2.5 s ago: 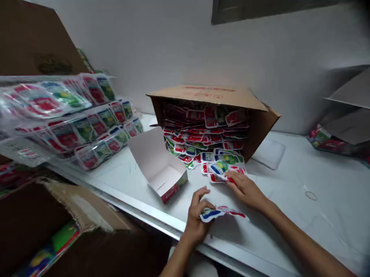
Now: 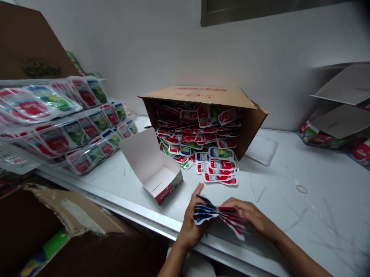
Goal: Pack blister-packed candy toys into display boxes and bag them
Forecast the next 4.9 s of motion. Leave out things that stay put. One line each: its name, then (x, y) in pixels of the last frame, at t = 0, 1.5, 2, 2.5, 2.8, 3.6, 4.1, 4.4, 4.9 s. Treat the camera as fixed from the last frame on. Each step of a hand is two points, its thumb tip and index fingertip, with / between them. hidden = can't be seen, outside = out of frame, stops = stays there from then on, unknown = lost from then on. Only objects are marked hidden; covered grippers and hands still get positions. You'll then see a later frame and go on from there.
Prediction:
left hand: (214, 217)/(208, 206) (216, 221)/(207, 206) (215, 221)/(212, 204) (217, 226)/(205, 199) (218, 227)/(212, 207) (218, 226)/(207, 205) (217, 223)/(209, 203) (219, 227)/(204, 189) (220, 224)/(209, 198)
right hand: (238, 209)/(223, 210) (233, 188)/(223, 188) (206, 167)/(205, 165) (231, 200)/(224, 209) (212, 181)/(209, 170) (218, 176)/(213, 171) (235, 191)/(226, 195) (229, 179)/(223, 181) (237, 192)/(228, 190)

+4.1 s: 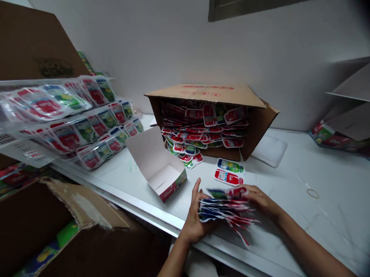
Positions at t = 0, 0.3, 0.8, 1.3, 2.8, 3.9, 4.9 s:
stack of candy packets: (225, 211) (227, 213) (226, 209) (228, 200) (217, 203) stops
left hand: (221, 224)/(212, 203) (223, 228)/(207, 189) (223, 224)/(213, 198) (228, 217)/(210, 186) (212, 218)/(209, 194) (214, 223)/(209, 188) (214, 222)/(211, 192)
right hand: (239, 192)/(230, 195) (233, 180)/(227, 182) (242, 193)/(232, 191) (264, 247)/(251, 189) (227, 159)/(228, 162) (232, 179)/(225, 180) (239, 145)/(237, 144)

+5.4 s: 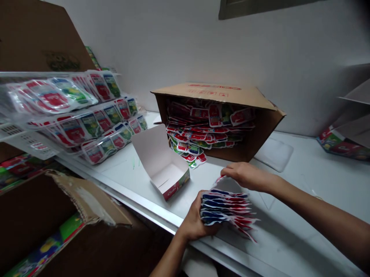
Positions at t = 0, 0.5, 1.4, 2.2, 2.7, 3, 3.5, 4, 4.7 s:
Cola/Sprite display box: (167, 175) (167, 175) (167, 175) (167, 175) (167, 175) (167, 175) (167, 175) (167, 175) (164, 183)
stack of candy packets: (227, 209) (227, 207) (225, 211) (229, 204) (229, 204) (226, 200) (164, 155) (160, 163) (159, 170)
left hand: (220, 227)/(215, 195) (220, 228)/(205, 184) (220, 230)/(217, 195) (223, 225)/(209, 184) (228, 235)/(214, 191) (229, 221)/(212, 186) (158, 148)/(156, 153) (152, 155)/(148, 154) (146, 168)/(144, 167)
right hand: (232, 174)/(225, 179) (222, 191)/(223, 195) (229, 151)/(226, 152) (287, 233)/(240, 189) (237, 220)/(233, 189) (233, 205)/(228, 197) (168, 150)/(171, 147) (162, 159)/(169, 149) (162, 163)/(165, 149)

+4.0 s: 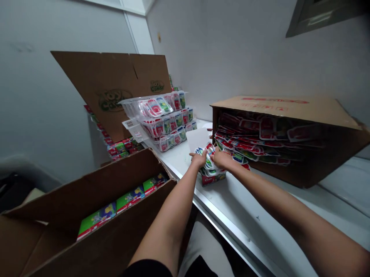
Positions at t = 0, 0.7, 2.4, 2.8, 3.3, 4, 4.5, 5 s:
Cola/Sprite display box: (212, 173) (209, 175) (236, 197) (238, 201) (246, 209) (249, 206) (246, 205) (245, 207)
stack of candy packets: (209, 158) (207, 163) (237, 182) (237, 187) (246, 195) (256, 198) stops
left hand: (205, 150)/(201, 149) (199, 158)/(196, 158) (212, 177)/(217, 173) (215, 185)/(217, 179) (224, 194)/(224, 188) (273, 203)/(279, 203) (267, 227)/(282, 203) (255, 215)/(276, 195)
right hand: (211, 155)/(216, 149) (210, 158)/(214, 148) (238, 187)/(241, 166) (236, 190)/(234, 173) (237, 208)/(224, 189) (278, 199)/(274, 199) (280, 205)/(275, 203) (281, 207)/(277, 204)

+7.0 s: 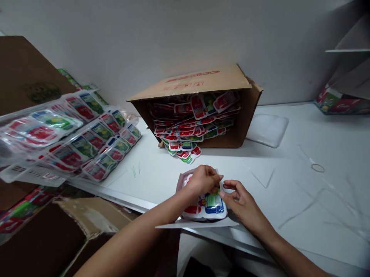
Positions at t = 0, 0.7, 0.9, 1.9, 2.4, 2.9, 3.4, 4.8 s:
left hand: (226, 176)/(218, 182) (217, 174)/(211, 172) (189, 164)/(187, 164) (190, 195)/(188, 192) (182, 209)/(187, 193) (189, 203)/(179, 182) (192, 191)/(188, 180) (191, 179)/(195, 179)
right hand: (221, 191)/(223, 184) (216, 201)/(214, 200) (216, 201)/(206, 191) (216, 204)/(206, 196) (223, 210)/(210, 205) (216, 199)/(219, 176) (203, 192)/(193, 175) (214, 174)/(211, 174)

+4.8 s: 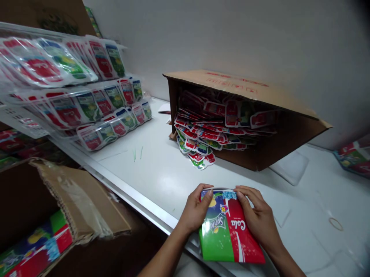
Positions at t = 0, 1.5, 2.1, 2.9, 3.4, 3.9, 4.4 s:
Cola/Sprite display box: (230, 226) (234, 220) (241, 226) (241, 216) (255, 225) (253, 223) (253, 223)
clear plastic bag: hidden hidden hidden hidden (289, 158) outside (340, 155)
left hand: (216, 191)/(215, 191) (200, 201)/(201, 189) (229, 206)/(220, 181) (279, 211)/(273, 202) (300, 217)/(286, 219) (296, 199)/(279, 186) (333, 188)/(300, 179)
right hand: (240, 195)/(234, 192) (231, 194)/(228, 192) (294, 235)/(270, 210) (301, 222)/(285, 208) (293, 159)/(293, 159) outside outside

